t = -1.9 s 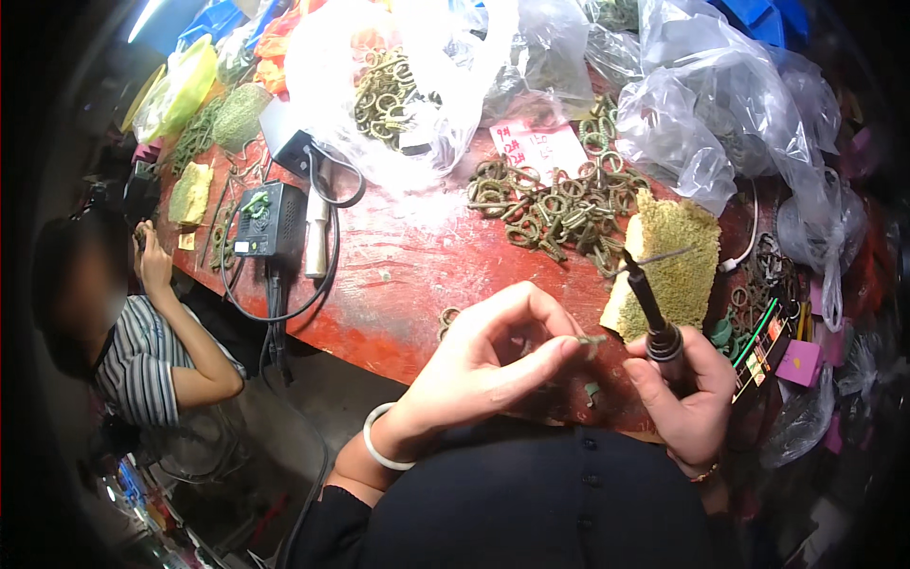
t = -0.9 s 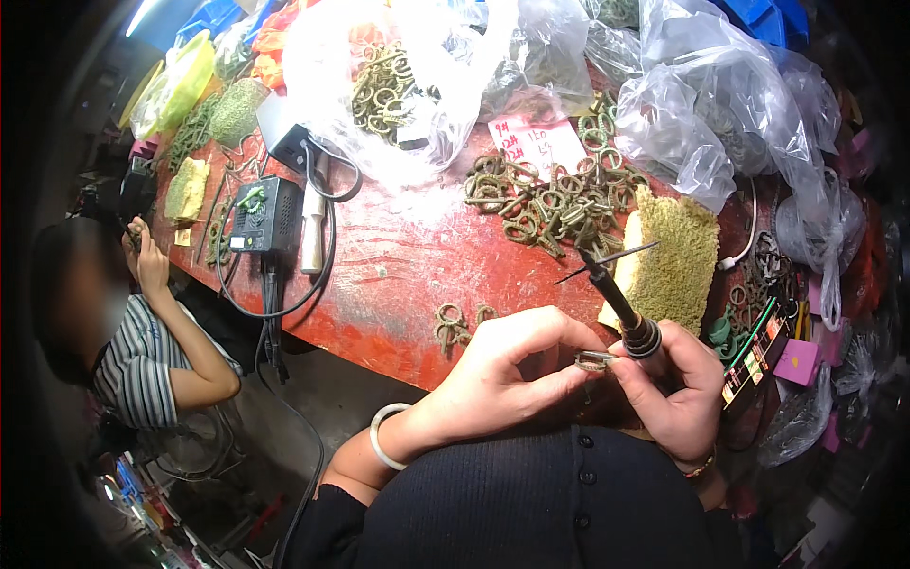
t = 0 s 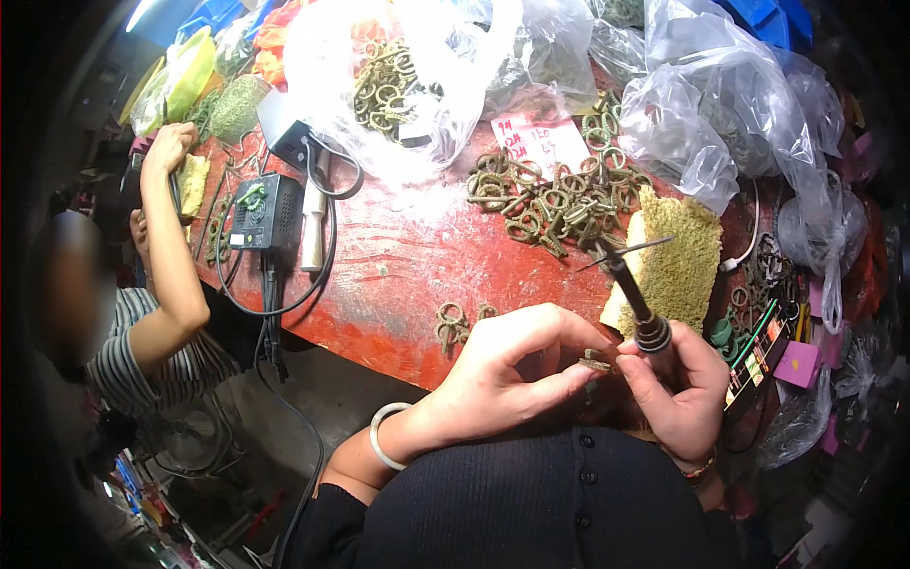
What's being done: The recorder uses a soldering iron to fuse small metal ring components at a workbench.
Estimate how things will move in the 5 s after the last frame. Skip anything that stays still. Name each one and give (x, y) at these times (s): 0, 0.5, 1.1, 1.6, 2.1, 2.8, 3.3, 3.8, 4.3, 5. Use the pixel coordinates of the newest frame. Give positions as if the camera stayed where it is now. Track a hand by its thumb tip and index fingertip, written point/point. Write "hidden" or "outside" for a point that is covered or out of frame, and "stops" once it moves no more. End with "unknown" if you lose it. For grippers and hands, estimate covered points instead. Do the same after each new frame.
black soldering iron: (644, 320) (627, 343) (631, 331) (628, 329) (631, 329) (637, 333) (640, 319) (648, 310) (674, 305) (664, 317)
small olive-green ring: (594, 361) (594, 365) (601, 357) (597, 356) (599, 363) (595, 362) (596, 357) (601, 353) (613, 350) (605, 359)
left hand: (583, 375)/(597, 343) (587, 376)/(597, 337) (584, 366)/(590, 338) (582, 372)/(592, 340) (591, 379)/(600, 346) (579, 368)/(597, 345) (586, 373)/(591, 345) (591, 385)/(602, 329) (593, 386)/(601, 327) (596, 396)/(608, 340)
right hand: (618, 365)/(633, 345) (609, 376)/(621, 357) (616, 372)/(629, 350) (611, 369)/(625, 349) (610, 375)/(621, 354) (613, 370)/(626, 348) (615, 359)/(628, 343) (620, 352)/(632, 349) (632, 350)/(642, 341) (625, 356)/(636, 345)

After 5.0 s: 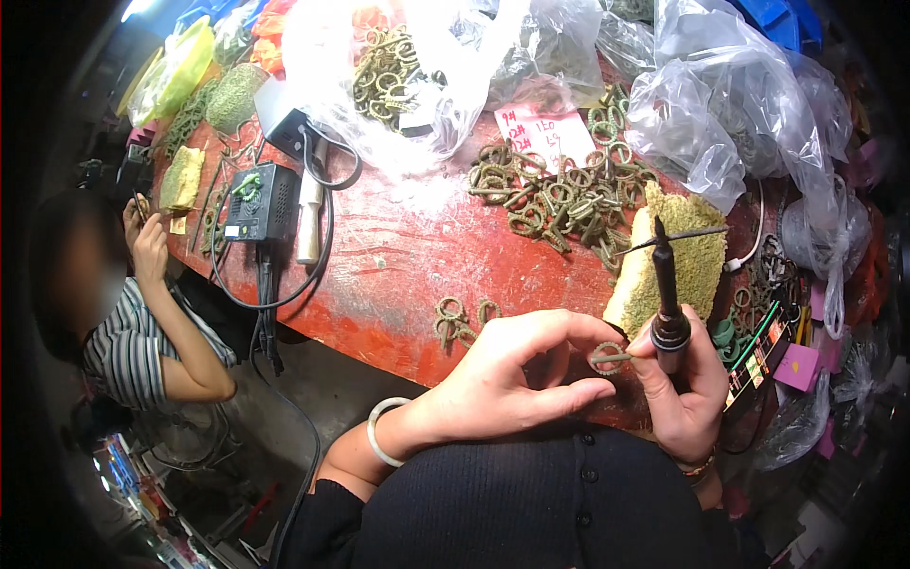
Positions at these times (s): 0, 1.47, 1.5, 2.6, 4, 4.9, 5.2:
black soldering iron: (670, 317) (719, 337) (722, 343) (663, 370) (674, 343) (675, 312) (670, 310)
small olive-green ring: (609, 358) (595, 342) (594, 341) (586, 333) (538, 302) (618, 358) (616, 354)
left hand: (599, 395)/(612, 338) (579, 361)/(598, 331) (579, 361)/(597, 330) (573, 354)/(587, 324) (529, 319)/(520, 304) (602, 388)/(614, 345) (603, 377)/(613, 340)
right hand: (629, 356)/(640, 344) (713, 360)/(734, 351) (712, 365)/(733, 354) (652, 392)/(685, 373) (654, 369)/(670, 364) (639, 363)/(652, 353) (638, 362)/(649, 352)

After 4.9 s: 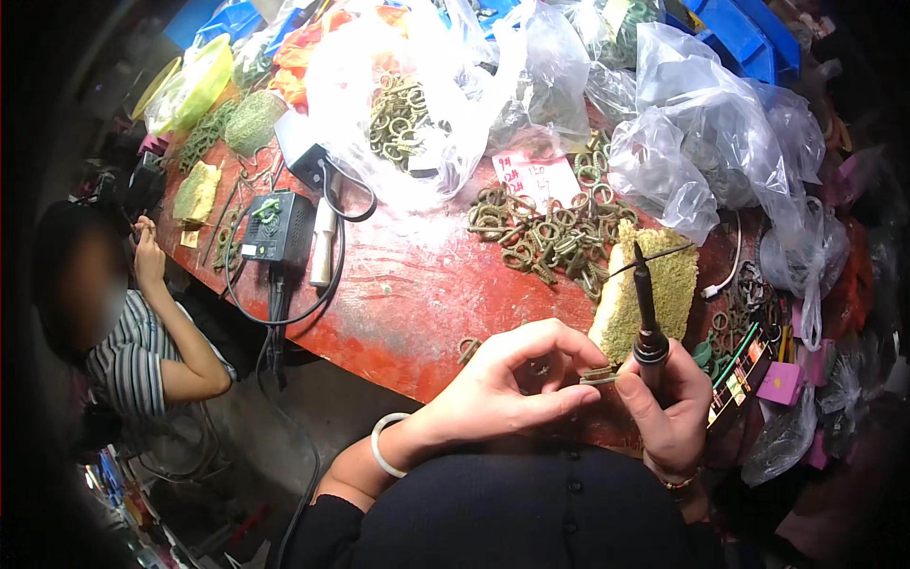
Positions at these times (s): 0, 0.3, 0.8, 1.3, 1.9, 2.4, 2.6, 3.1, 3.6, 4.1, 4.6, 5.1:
black soldering iron: (650, 333) (645, 331) (644, 336) (691, 356) (620, 332) (637, 327) (636, 327) (622, 325) (627, 325) (634, 340) (628, 353) (644, 348)
small olive-green ring: (599, 376) (596, 371) (589, 365) (581, 355) (581, 366) (591, 365) (590, 365) (576, 364) (581, 363) (593, 386) (588, 386) (598, 381)
left hand: (585, 402)/(595, 363) (585, 392)/(594, 359) (577, 386)/(587, 354) (573, 373)/(585, 338) (570, 382)/(583, 346) (582, 392)/(591, 342) (579, 392)/(588, 343) (567, 377)/(574, 351) (571, 376)/(580, 348) (582, 400)/(588, 372) (578, 396)/(581, 369) (586, 393)/(595, 367)
right hand: (618, 379)/(630, 370) (617, 378)/(627, 370) (624, 374)/(639, 364) (660, 376)/(681, 368) (598, 381)/(607, 366) (609, 375)/(615, 363) (607, 376)/(613, 362) (597, 370)/(603, 356) (604, 373)/(610, 359) (611, 390)/(616, 375) (594, 404)/(606, 382) (610, 398)/(621, 378)

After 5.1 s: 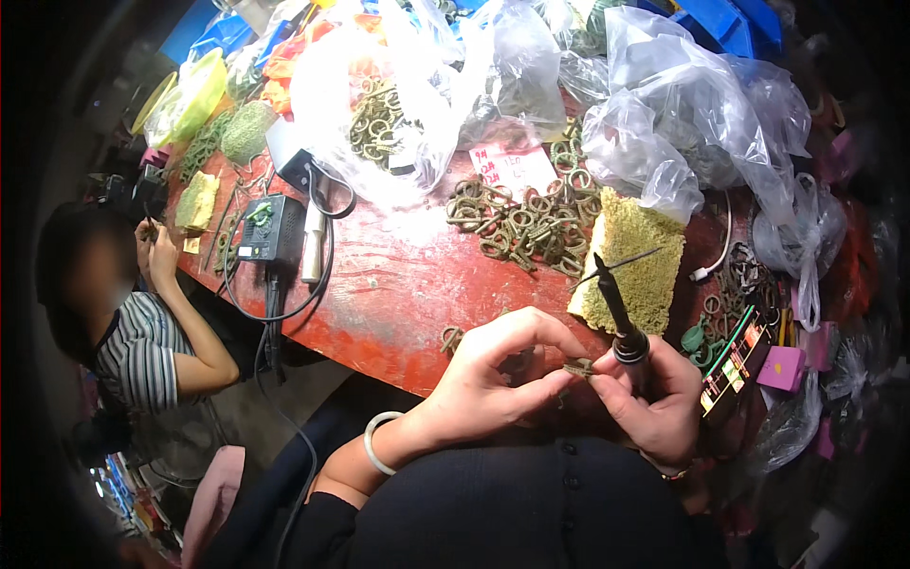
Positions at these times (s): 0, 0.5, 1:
black soldering iron: (626, 333) (603, 350) (615, 345)

